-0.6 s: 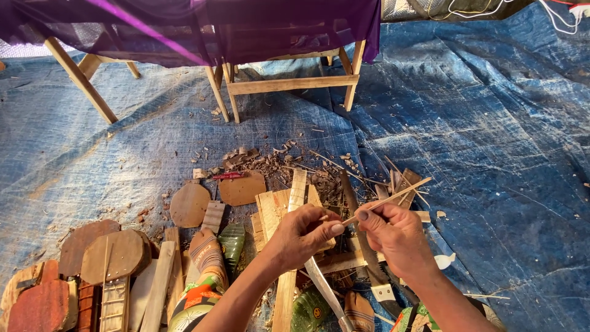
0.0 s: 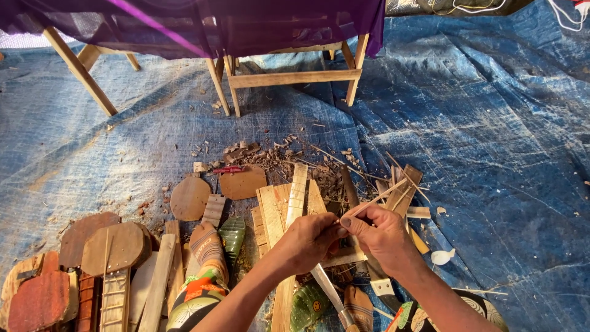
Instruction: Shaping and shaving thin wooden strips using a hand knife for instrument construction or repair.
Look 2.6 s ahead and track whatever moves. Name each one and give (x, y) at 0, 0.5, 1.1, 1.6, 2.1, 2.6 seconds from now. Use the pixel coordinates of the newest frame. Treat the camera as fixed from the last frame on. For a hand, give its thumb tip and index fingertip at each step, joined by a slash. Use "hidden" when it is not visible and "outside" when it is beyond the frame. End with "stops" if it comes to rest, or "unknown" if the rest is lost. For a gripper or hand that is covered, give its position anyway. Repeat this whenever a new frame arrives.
thin wooden stick: (373, 201) (345, 167) (346, 155) (345, 156) (345, 200) (388, 242)
curved hand knife: (334, 299) (334, 299) (334, 299) (334, 311) (415, 266) (346, 272)
left hand: (343, 232)/(338, 245) (324, 203)/(329, 212) (329, 199)/(331, 201) (325, 197)/(328, 196) (325, 222)/(327, 234) (342, 261)/(334, 275)
right hand: (347, 223)/(345, 224) (344, 236)/(345, 226) (321, 260)/(322, 254) (322, 266)/(327, 262) (463, 298)/(408, 271) (392, 293)/(356, 246)

